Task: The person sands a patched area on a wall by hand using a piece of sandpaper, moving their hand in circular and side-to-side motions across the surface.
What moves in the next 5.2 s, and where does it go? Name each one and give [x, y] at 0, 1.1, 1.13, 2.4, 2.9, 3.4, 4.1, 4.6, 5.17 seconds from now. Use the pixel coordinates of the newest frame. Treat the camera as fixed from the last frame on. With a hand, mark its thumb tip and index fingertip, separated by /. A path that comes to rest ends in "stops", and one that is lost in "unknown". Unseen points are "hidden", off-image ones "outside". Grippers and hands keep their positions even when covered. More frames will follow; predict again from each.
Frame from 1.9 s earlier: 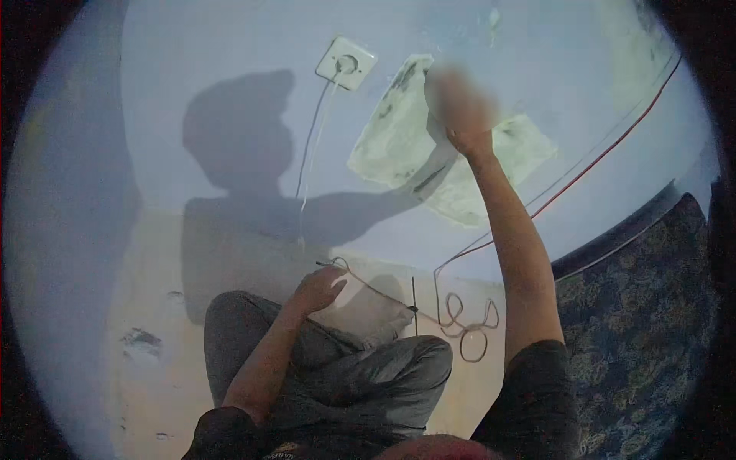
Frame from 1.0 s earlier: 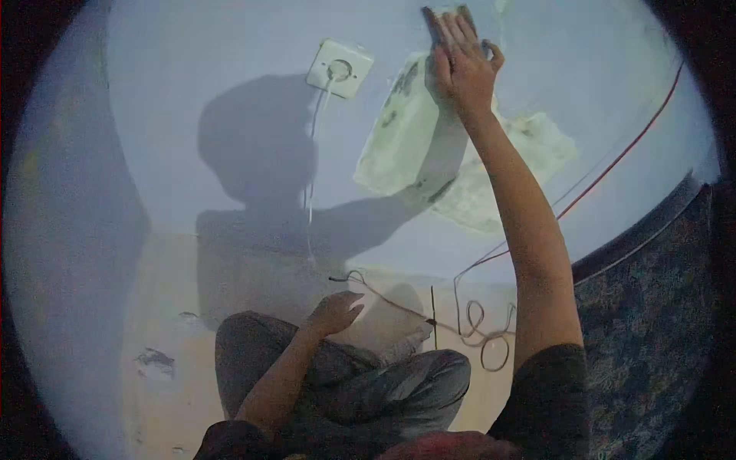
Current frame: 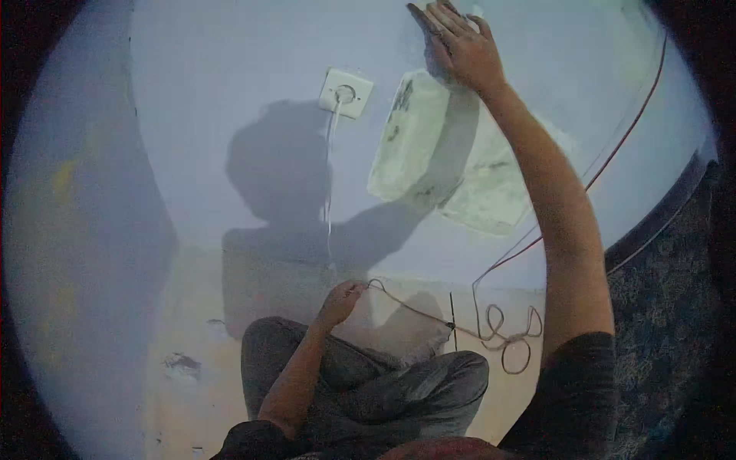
small folded piece of sandpaper: [435, 17] [436, 25] [433, 17] [423, 60] [417, 20] [423, 64] outside [444, 74] [484, 55]
left hand: [360, 287]/[360, 285] [362, 292]/[361, 285] [361, 291]/[361, 285] [368, 299]/[366, 293] [366, 302]/[361, 297] [366, 306]/[362, 299] [365, 297]/[362, 293] [373, 311]/[369, 303] [374, 310]/[370, 304]
right hand: [432, 36]/[421, 6] [445, 50]/[427, 21] [443, 42]/[426, 13] [444, 84]/[420, 59] [412, 45]/[405, 17] [430, 94]/[414, 64] [450, 19]/outside [445, 99]/[438, 71] [490, 77]/[479, 48]

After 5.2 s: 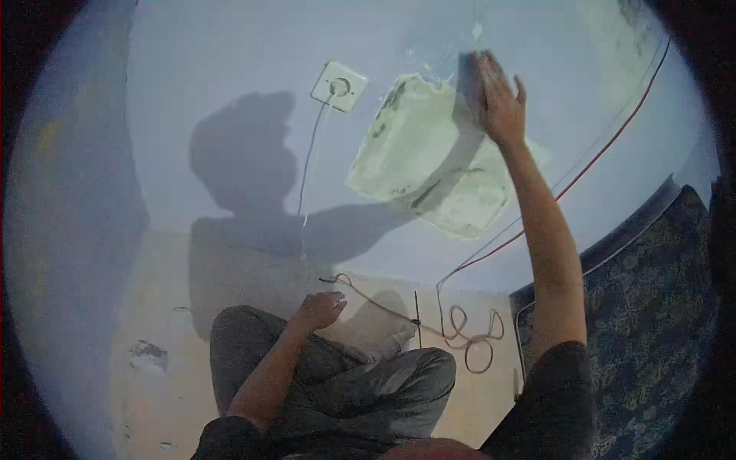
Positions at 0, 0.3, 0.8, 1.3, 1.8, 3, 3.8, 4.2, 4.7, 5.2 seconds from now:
small folded piece of sandpaper: [480, 69] [474, 44] [448, 98] [468, 63] [446, 17] [456, 34] [434, 69] [476, 7] [405, 80] [449, 36]
right hand: [481, 89]/[476, 61] [467, 50]/[473, 25] [438, 118]/[443, 94] [458, 87]/[461, 57] [431, 36]/[442, 9] [441, 51]/[446, 27] [449, 98]/[431, 71] [468, 24]/outside [404, 105]/[403, 79] [450, 65]/[444, 33]

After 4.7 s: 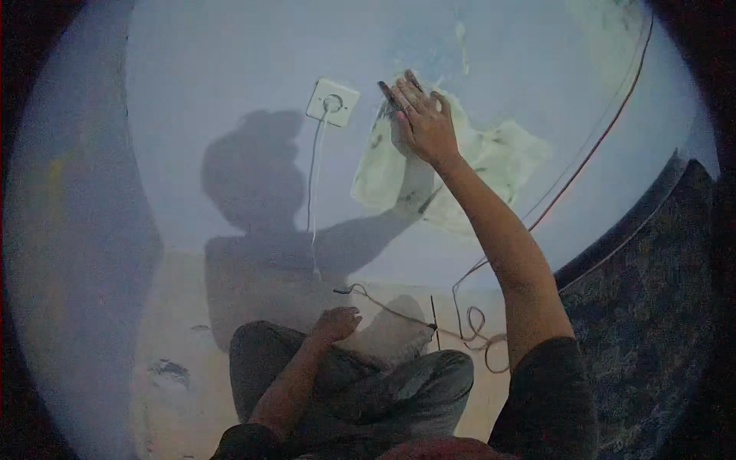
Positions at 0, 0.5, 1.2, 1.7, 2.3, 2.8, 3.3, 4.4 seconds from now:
small folded piece of sandpaper: [401, 90] [437, 41] [402, 108] [376, 317] [376, 301] [466, 10] [404, 80] [411, 79]
left hand: [361, 318]/[356, 313] [357, 316]/[353, 310] [364, 314]/[362, 306] [367, 313]/[376, 311] [374, 298]/[367, 289] [468, 28]/[480, 2] [402, 103]/[419, 75] [407, 102]/[424, 76]
right hand: [402, 114]/[398, 88] [443, 70]/[433, 37] [402, 133]/[406, 103] [377, 321]/[368, 312] [385, 305]/[376, 303] [381, 306]/[381, 298] [372, 317]/[373, 303] [373, 322]/[377, 305]

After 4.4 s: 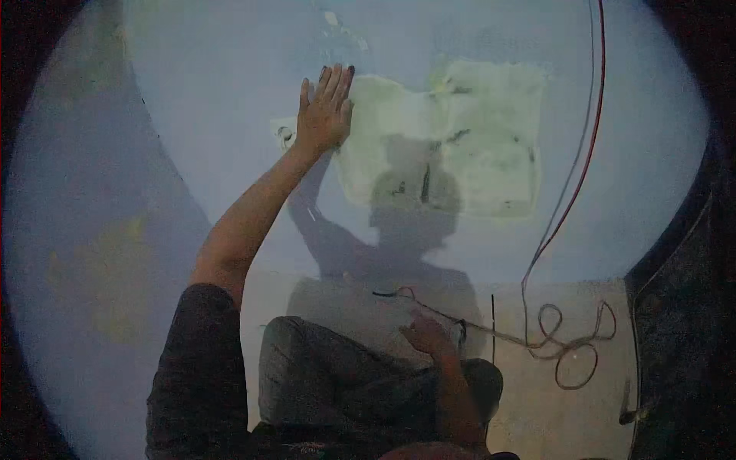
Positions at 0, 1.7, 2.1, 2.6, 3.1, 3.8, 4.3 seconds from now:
small folded piece of sandpaper: [338, 79] [319, 43] [336, 93] [275, 28] [336, 101] [282, 40] [334, 104]
left hand: [349, 100]/[348, 69] [340, 54]/[325, 24] [356, 114]/[345, 81] [302, 41]/[286, 19] [359, 117]/[342, 88] [303, 44]/[281, 21] [357, 118]/[341, 89]
right hand: [400, 328]/[413, 310] [399, 339]/[413, 324] [395, 340]/[409, 326] [399, 335]/[414, 321] [389, 344]/[403, 327] [405, 335]/[423, 320] [399, 339]/[413, 323]

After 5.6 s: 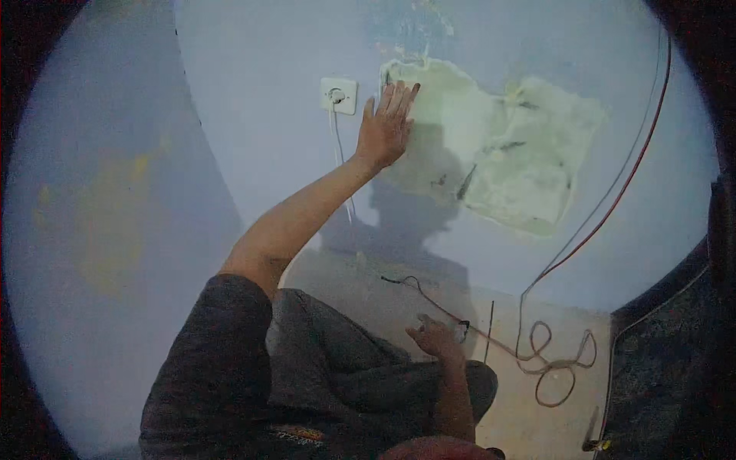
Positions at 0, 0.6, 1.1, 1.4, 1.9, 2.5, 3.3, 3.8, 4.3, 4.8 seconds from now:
small folded piece of sandpaper: [401, 94] [405, 6] [409, 79] [413, 59] [432, 14] [424, 55] [439, 61] [428, 28] [439, 53] [431, 63]
left hand: [410, 118]/[413, 85] [424, 22]/outside [418, 105]/[426, 72] [421, 79]/[428, 46] [440, 32]/outside [420, 78]/[436, 50] [442, 85]/[454, 57] [430, 53]/[443, 22] [444, 78]/[450, 48] [433, 90]/[446, 60]

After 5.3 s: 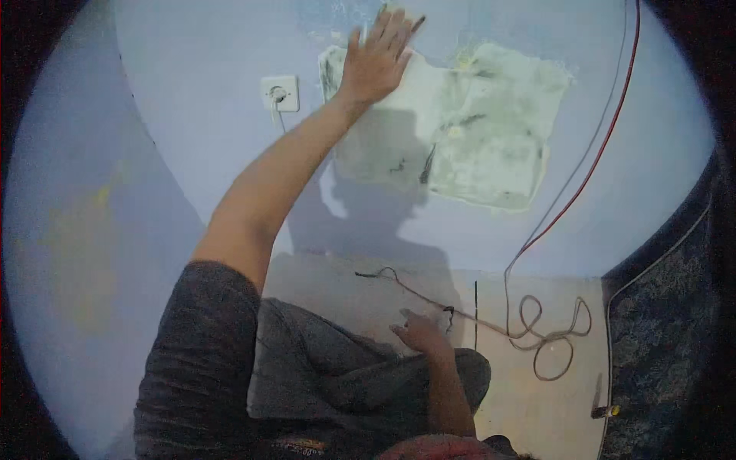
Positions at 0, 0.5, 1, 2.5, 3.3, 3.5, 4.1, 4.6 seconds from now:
small folded piece of sandpaper: [399, 25] [386, 75] hidden [364, 51] outside [358, 37] [356, 53] [363, 54]
left hand: [408, 50]/[415, 19] [382, 101]/[397, 73] [405, 13]/outside [376, 76]/[376, 43] [370, 31]/outside [374, 61]/[371, 26] [368, 77]/[370, 41] [370, 77]/[373, 46]

